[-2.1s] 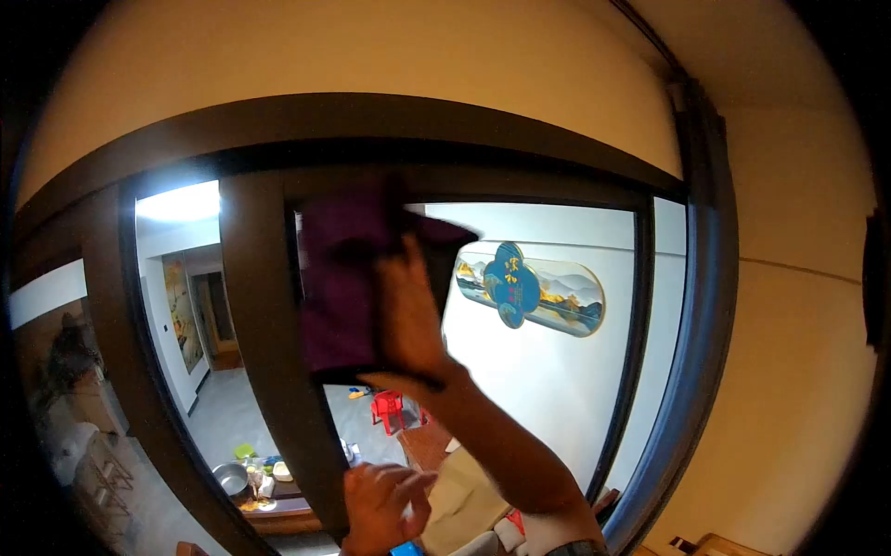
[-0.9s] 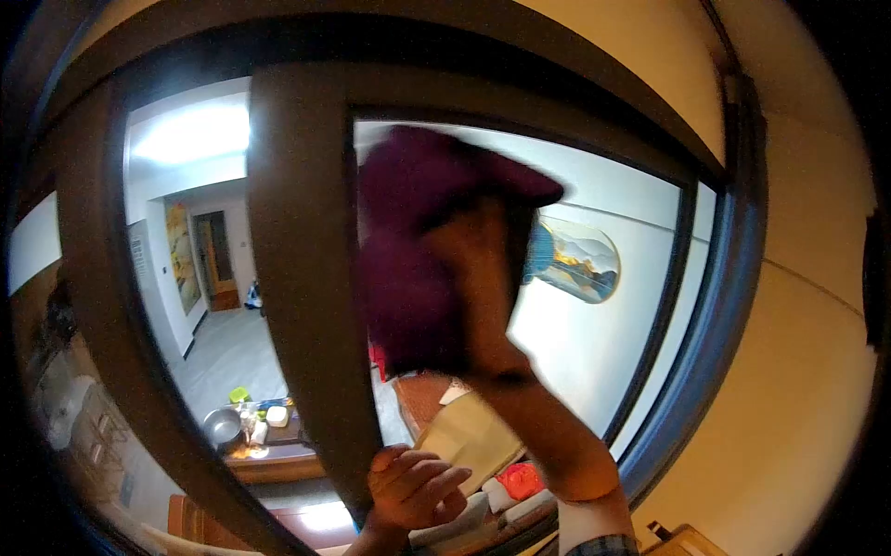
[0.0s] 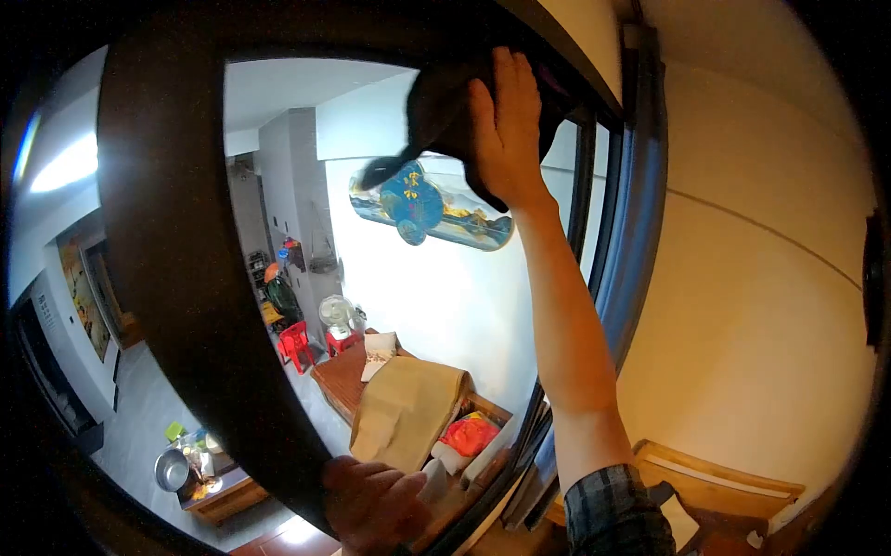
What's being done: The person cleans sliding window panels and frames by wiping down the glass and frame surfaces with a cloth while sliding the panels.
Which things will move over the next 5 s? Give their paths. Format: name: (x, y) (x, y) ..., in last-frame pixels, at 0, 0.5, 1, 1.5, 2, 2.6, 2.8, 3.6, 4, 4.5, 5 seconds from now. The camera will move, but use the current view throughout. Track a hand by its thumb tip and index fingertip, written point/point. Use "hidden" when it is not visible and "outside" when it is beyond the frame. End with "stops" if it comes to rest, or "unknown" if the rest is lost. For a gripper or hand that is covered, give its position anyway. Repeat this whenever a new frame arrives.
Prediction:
purple and black cleaning cloth: (471, 122) (568, 148) (578, 168) (567, 215) (431, 348) (437, 239) (442, 331) (567, 240) (536, 375) (528, 241) (523, 294)
left hand: (421, 502)/(408, 486) (410, 485)/(416, 479) (410, 505)/(392, 483) (406, 481)/(403, 476) (400, 471)/(407, 470) (397, 474)/(405, 473) (396, 472)/(405, 473) (408, 489)/(390, 486) (412, 485)/(390, 475) (421, 481)/(397, 474) (388, 474)/(405, 470)
right hand: (470, 93)/(494, 52) (562, 120)/(576, 104) (577, 155)/(589, 137) (562, 201)/(562, 189) (410, 388)/(410, 327) (378, 285)/(404, 223) (422, 354)/(439, 316) (574, 231)/(553, 224) (534, 354)/(530, 347) (468, 259)/(511, 211) (504, 296)/(509, 274)

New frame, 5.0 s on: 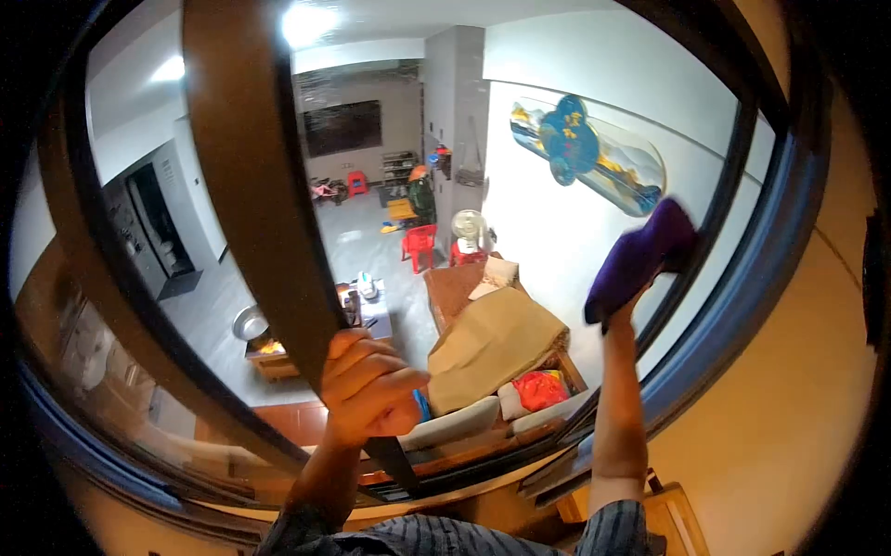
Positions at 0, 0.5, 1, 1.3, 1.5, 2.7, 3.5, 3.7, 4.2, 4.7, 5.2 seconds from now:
purple and black cleaning cloth: (640, 260) (417, 309) (337, 118) (401, 327) (450, 401) (409, 215) (365, 131) (405, 248) (477, 392) (458, 58) (502, 288)
left hand: (402, 374)/(419, 376) (368, 417)/(379, 419) (339, 417)/(345, 421) (337, 430)/(344, 433) (370, 437)/(375, 439) (351, 441)/(359, 450) (385, 388)/(365, 304) (414, 366)/(408, 296) (441, 422)/(457, 396) (403, 439)/(419, 446) (481, 402)/(493, 405)
right hand: (619, 252)/(635, 233) (380, 342)/(393, 314) (307, 113)/(318, 56) (376, 367)/(377, 339) (419, 420)/(424, 401) (361, 249)/(392, 211) (331, 160)/(345, 111) (380, 306)/(383, 271) (423, 418)/(423, 393) (424, 29)/outside (456, 333)/(466, 281)

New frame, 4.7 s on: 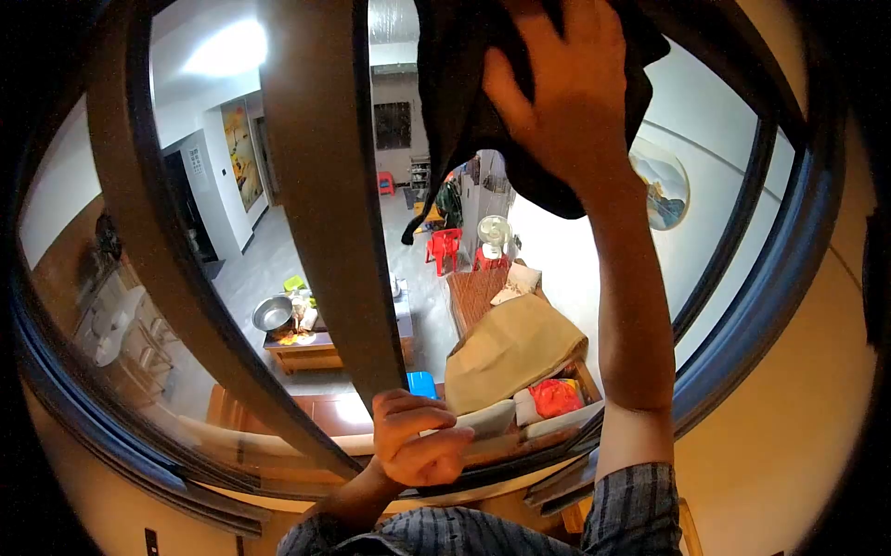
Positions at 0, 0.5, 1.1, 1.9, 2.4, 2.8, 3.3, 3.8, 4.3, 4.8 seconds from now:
purple and black cleaning cloth: (522, 90) (539, 294) (518, 333) (566, 326) (543, 380) (613, 117) (635, 272) (582, 380) (670, 143) (651, 311)
left hand: (447, 428)/(465, 433) (521, 396)/(532, 398) (444, 441)/(456, 446) (509, 403)/(522, 404) (453, 436)/(474, 442) (435, 438)/(450, 450) (538, 403)/(551, 409) (596, 424)/(616, 383) (589, 408)/(618, 408) (571, 405)/(592, 402)
right hand: (493, 61)/(518, 4) (496, 334)/(506, 286) (490, 354)/(503, 317) (525, 341)/(552, 302) (518, 388)/(547, 365) (595, 84)/(630, 47) (615, 263)/(645, 240) (542, 394)/(567, 376) (647, 114)/(679, 90) (641, 294)/(661, 290)

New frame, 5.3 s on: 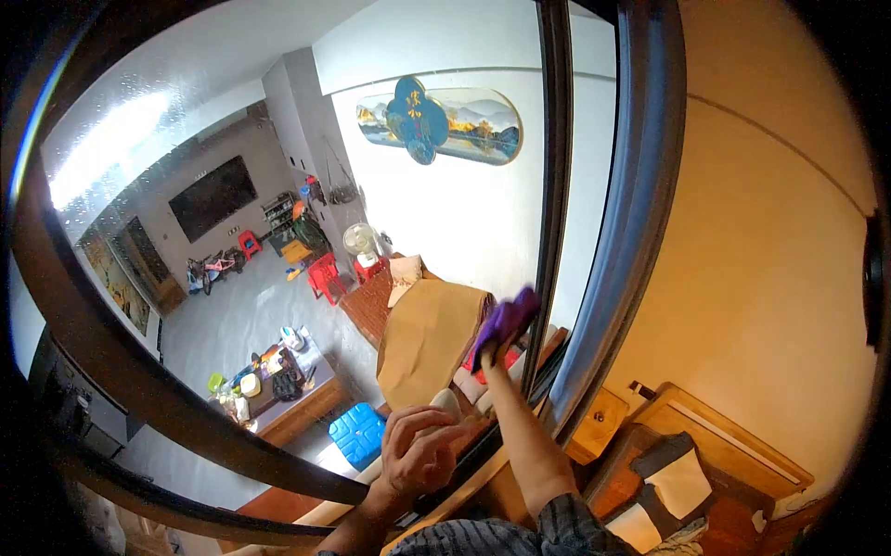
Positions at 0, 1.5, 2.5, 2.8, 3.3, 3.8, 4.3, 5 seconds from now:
purple and black cleaning cloth: (505, 324) (530, 320) (447, 397) (485, 329) (408, 412) (225, 387) (406, 443) outside
left hand: (441, 435)/(459, 426) (456, 418)/(475, 409) (453, 455)/(466, 452) (434, 471)/(441, 469) (382, 497)/(390, 493) (305, 543)/(309, 540) (318, 542)/(320, 535) unknown
right hand: (482, 288)/(506, 277) (526, 312)/(538, 304) (416, 405)/(424, 381) (468, 329)/(485, 316) (378, 411)/(398, 374) (229, 420)/(199, 386) (401, 470)/(395, 460) outside

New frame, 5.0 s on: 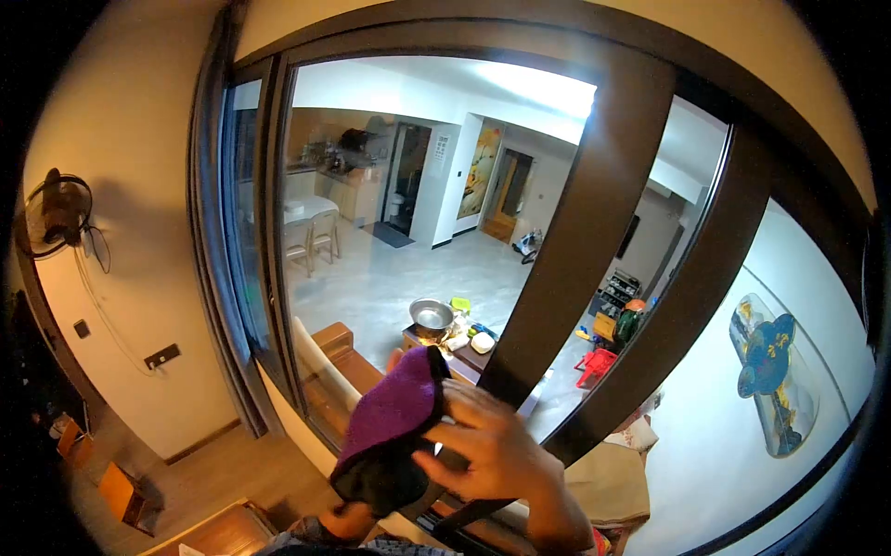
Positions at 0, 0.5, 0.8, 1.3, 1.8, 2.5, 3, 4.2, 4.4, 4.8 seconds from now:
purple and black cleaning cloth: (390, 431) (367, 396) (356, 396) (383, 404) (363, 361) (338, 378) (344, 348) (473, 129) (578, 156) (611, 251)
dark-framed sliding glass window panel: (724, 396) (724, 396) (724, 396) (724, 396) (715, 405) (742, 426) (763, 428) (721, 388) stops
dark-framed sliding glass window panel: (404, 229) (404, 229) (404, 229) (404, 229) (404, 229) (404, 229) (404, 229) (437, 245) (439, 245) (450, 241)
left hand: (357, 415)/(397, 371) (344, 353)/(375, 334) (354, 357)/(378, 337) (354, 363)/(383, 356) (379, 343)/(405, 330) (284, 359)/(311, 330) (300, 342)/(331, 311) (517, 122)/(486, 22) (600, 170)/(600, 72) (623, 274)/(611, 260)
right hand: (424, 459)/(418, 429) (379, 433)/(360, 373) (405, 392)/(392, 377) (409, 324)/(416, 303) (630, 372)/(656, 352) (605, 385)/(635, 355) (640, 400)/(669, 369) (575, 373)/(612, 353) (608, 387)/(632, 364) (638, 402)/(658, 391)

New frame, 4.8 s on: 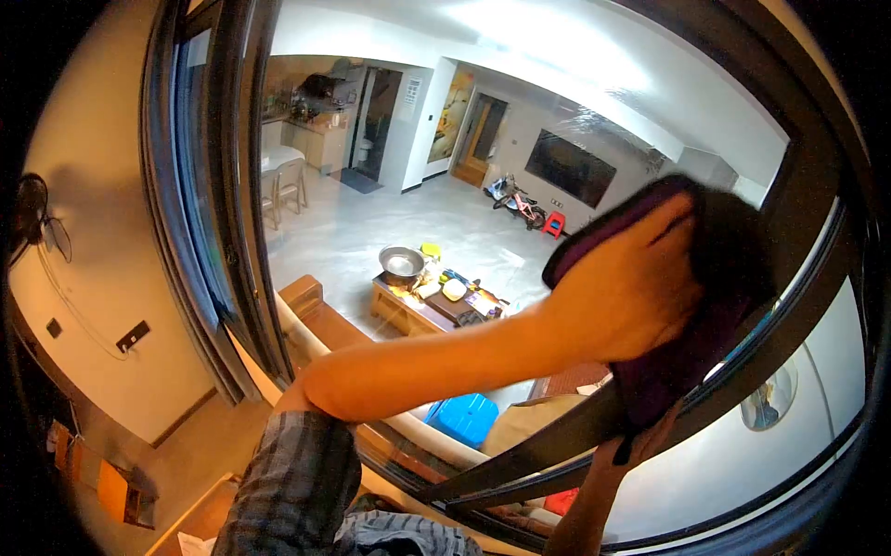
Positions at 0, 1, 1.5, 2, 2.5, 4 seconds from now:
purple and black cleaning cloth: (675, 285) (499, 407) (554, 115) (501, 442) (566, 236) (373, 36)
dark-framed sliding glass window panel: (466, 222) (344, 226) (410, 198) (434, 187) (428, 201) (353, 143)
left hand: (685, 315)/(672, 293) (498, 422)/(504, 411) (579, 143)/(584, 58) (485, 447)/(486, 444) (581, 253)/(590, 209) (378, 43)/outside
right hand: (656, 406)/(671, 390) (681, 388)/(674, 348) (644, 386)/(662, 367) (657, 388)/(665, 366) (662, 389)/(670, 365) (581, 351)/(669, 335)

